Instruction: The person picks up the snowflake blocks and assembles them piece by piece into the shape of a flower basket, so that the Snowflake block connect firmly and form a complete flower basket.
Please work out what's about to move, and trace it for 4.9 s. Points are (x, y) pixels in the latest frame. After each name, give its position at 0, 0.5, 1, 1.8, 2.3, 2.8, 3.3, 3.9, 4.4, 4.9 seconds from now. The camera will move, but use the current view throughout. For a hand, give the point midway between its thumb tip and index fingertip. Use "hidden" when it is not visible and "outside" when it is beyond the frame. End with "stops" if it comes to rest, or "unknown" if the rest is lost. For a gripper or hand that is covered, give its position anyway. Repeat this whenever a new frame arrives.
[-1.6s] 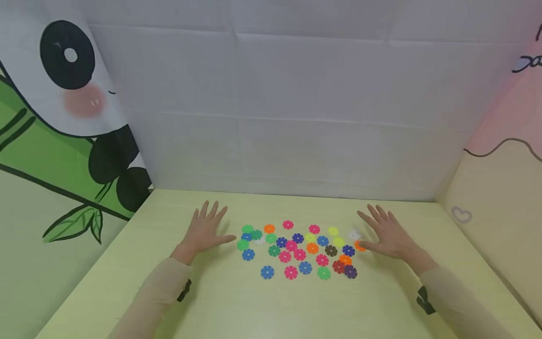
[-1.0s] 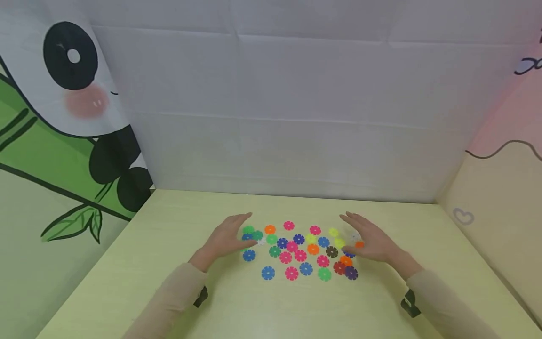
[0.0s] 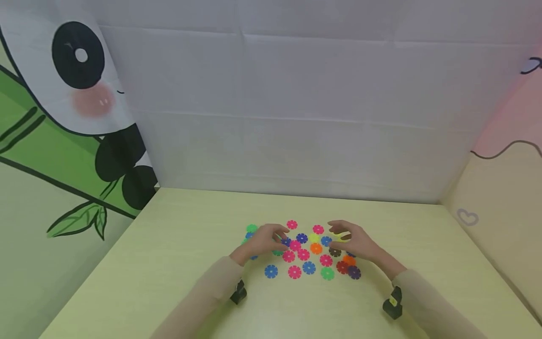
pink snowflake block: (295, 246) (295, 246) (295, 246) (286, 245) (280, 249) (284, 242) (288, 238) (288, 239) (289, 241) (291, 246)
orange snowflake block: (316, 249) (316, 249) (316, 249) (316, 249) (317, 244) (312, 235) (298, 236) (298, 237) (297, 240) (299, 244)
left hand: (281, 240) (287, 244) (287, 247) (279, 246) (273, 251) (276, 241) (280, 235) (280, 236) (281, 239) (283, 244)
right hand: (320, 234) (316, 236) (311, 237) (306, 247) (307, 245) (303, 234) (292, 235) (292, 238) (291, 239) (294, 244)

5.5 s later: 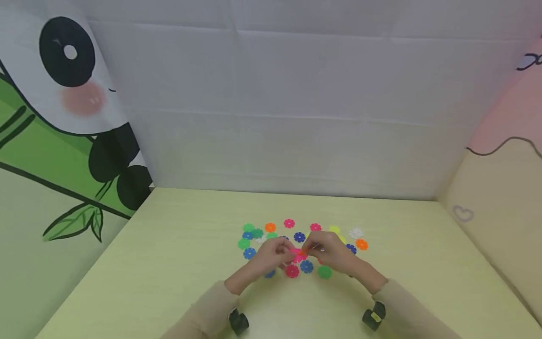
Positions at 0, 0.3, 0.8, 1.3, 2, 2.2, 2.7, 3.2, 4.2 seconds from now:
pink snowflake block: (296, 253) (287, 250) (281, 253) (288, 245) (298, 242) (298, 246) (295, 249) (279, 248) (286, 244)
orange snowflake block: (302, 252) (294, 245) (288, 246) (294, 237) (303, 232) (305, 237) hidden hidden (286, 235)
pink snowflake block: (324, 258) (324, 258) (323, 259) (326, 256) (310, 241) (309, 246) (306, 246) (288, 244) (295, 239)
brown snowflake block: hidden hidden hidden hidden hidden hidden hidden (334, 255) (323, 250)
left hand: (288, 253) (281, 249) (274, 252) (280, 245) (289, 239) (289, 243) (286, 246) (270, 247) (276, 242)
right hand: (296, 253) (312, 250) (314, 257) (316, 255) (303, 243) (301, 247) (300, 247) (325, 253) (316, 247)

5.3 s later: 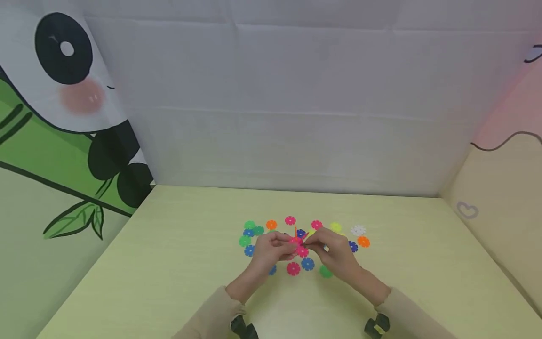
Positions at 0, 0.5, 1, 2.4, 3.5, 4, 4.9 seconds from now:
pink snowflake block: (296, 243) (300, 248) (287, 246) (292, 241) (296, 238) (297, 246) (286, 253)
orange snowflake block: (296, 233) (298, 238) (283, 237) (287, 231) (289, 229) (287, 242) (274, 251)
pink snowflake block: (305, 236) (307, 240) (292, 237) (296, 232) (297, 226) (294, 236) (278, 245)
brown snowflake block: (306, 244) (310, 247) (298, 245) (302, 237) (305, 231) (302, 238) (284, 242)
purple snowflake block: (356, 266) (356, 266) (356, 266) (316, 249) (306, 237) (307, 246) (293, 244)
left hand: (287, 241) (290, 246) (278, 245) (282, 240) (286, 234) (290, 235) (275, 248)
right hand: (296, 246) (302, 251) (330, 252) (312, 249) (299, 240) (299, 246) (329, 265)

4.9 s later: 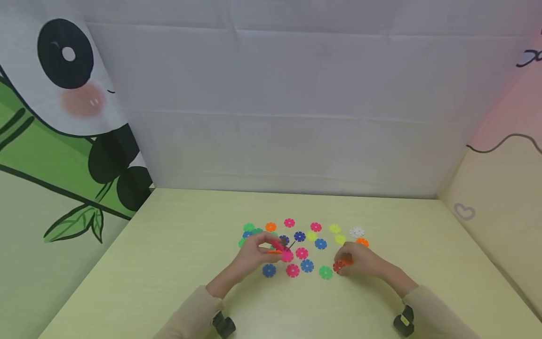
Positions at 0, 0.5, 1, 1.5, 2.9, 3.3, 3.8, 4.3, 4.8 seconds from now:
pink snowflake block: (286, 253) (292, 254) (298, 248) (299, 247) (302, 257) (289, 254) (287, 256) (297, 248) (297, 246)
orange snowflake block: (274, 251) (280, 252) (287, 247) (288, 246) (291, 254) (278, 253) (277, 256) (287, 247) (287, 246)
pink snowflake block: (279, 245) (285, 245) (289, 241) (292, 240) (292, 249) (280, 247) (278, 250) (288, 242) (288, 241)
brown snowflake block: (285, 242) (290, 241) (295, 236) (298, 236) (297, 246) (286, 245) (283, 246) (291, 236) (292, 235)
purple snowflake block: (293, 244) (298, 244) (302, 239) (305, 238) (305, 245) (293, 244) (291, 245) (300, 237) (300, 235)
red snowflake block: (339, 266) (338, 266) (311, 245) (309, 245) (310, 253) (298, 249) (296, 251) (306, 241) (307, 239)
orange snowflake block: (346, 263) (346, 263) (346, 263) (346, 263) (346, 263) (346, 263) (348, 264) (329, 251) (309, 246)
left hand: (276, 248) (282, 248) (286, 243) (288, 241) (288, 252) (277, 251) (274, 252) (284, 244) (285, 243)
right hand: (328, 265) (328, 263) (307, 246) (303, 245) (309, 248) (334, 258) (336, 263) (313, 248) (300, 248)

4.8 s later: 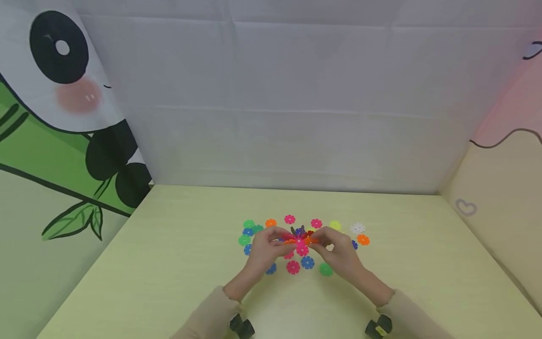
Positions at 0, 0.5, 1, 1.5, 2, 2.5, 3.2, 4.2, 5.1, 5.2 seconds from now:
pink snowflake block: (299, 242) (296, 242) (298, 243) (295, 248) (280, 252) (279, 254) (286, 253) (296, 242) (297, 251) (295, 251)
orange snowflake block: (289, 242) (287, 244) (290, 248) (290, 255) (275, 259) (274, 260) (281, 259) (293, 249) (299, 263) (297, 262)
pink snowflake block: (290, 237) (287, 238) (288, 241) (284, 251) (269, 256) (268, 258) (275, 257) (286, 247) hidden hidden
brown snowflake block: (293, 231) (289, 231) (289, 234) (284, 241) (269, 246) (268, 249) (275, 247) (284, 237) hidden hidden
purple snowflake block: (302, 231) (298, 231) (298, 232) (290, 238) hidden hidden hidden (289, 233) (287, 245) (284, 242)
red snowflake block: (309, 234) (306, 235) (306, 234) (299, 238) (284, 242) (282, 244) (290, 242) (298, 231) (294, 241) (291, 241)
orange snowflake block: (309, 241) (305, 241) (307, 240) (305, 242) (290, 248) (289, 250) (297, 248) (305, 235) (304, 242) (300, 242)
orange snowflake block: (363, 240) (363, 240) (363, 240) (363, 240) (363, 240) (363, 240) (362, 239) (308, 243) (310, 252) (309, 250)
left hand: (286, 238) (284, 241) (284, 239) (286, 246) (272, 250) (270, 252) (277, 250) (288, 239) (290, 245) (287, 245)
right hand: (302, 243) (297, 246) (302, 242) (301, 244) (349, 237) (353, 241) (350, 236) (298, 243) (301, 248) (307, 246)

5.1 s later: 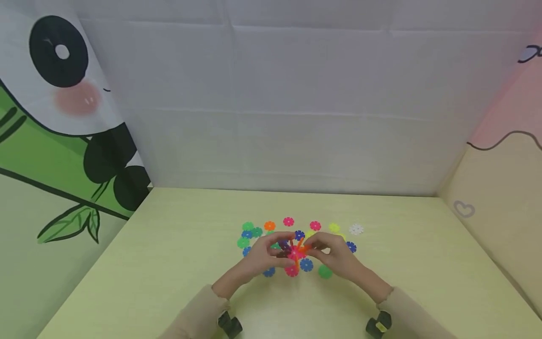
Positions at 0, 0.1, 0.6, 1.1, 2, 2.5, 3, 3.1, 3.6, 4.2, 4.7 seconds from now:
pink snowflake block: (294, 253) (292, 253) (280, 253) (279, 253) (288, 254) (291, 247) (292, 247) (291, 246) (280, 250) (279, 253) (286, 252)
orange snowflake block: (296, 265) (294, 264) (281, 264) (281, 264) (292, 267) (294, 259) (297, 258) (296, 258) (284, 259) stops
purple snowflake block: (285, 247) (281, 244) (268, 245) (267, 245) (277, 246) (280, 240) (282, 242) (280, 242) hidden hidden hidden
red snowflake block: (291, 243) (288, 242) (276, 243) (275, 243) hidden hidden hidden hidden hidden hidden hidden
orange snowflake block: (301, 243) (296, 243) (283, 243) (283, 243) (291, 243) (293, 236) (295, 237) (293, 236) (280, 238) (278, 244) (288, 243)
orange snowflake block: (303, 250) (302, 249) (290, 248) (289, 248) (296, 251) (299, 242) (302, 243) (300, 243) (287, 244) (287, 248) (295, 249)
dark blue snowflake block: (351, 247) (351, 247) (351, 247) (351, 245) (299, 257) (301, 251) (302, 251) (300, 250) (289, 252) (288, 257) (295, 258)
yellow snowflake block: (340, 240) (340, 240) (340, 240) (340, 240) (340, 240) (340, 240) (340, 240) (340, 240) (340, 240) (339, 242) (315, 236)
left hand: (287, 246) (284, 247) (272, 247) (271, 247) (280, 248) (281, 241) (284, 241) (282, 240) (271, 239) (269, 243) (275, 240)
right hand: (299, 250) (304, 248) (343, 243) (343, 246) (293, 256) (295, 252) (294, 252) (293, 252) (322, 242) (332, 242) (306, 235)

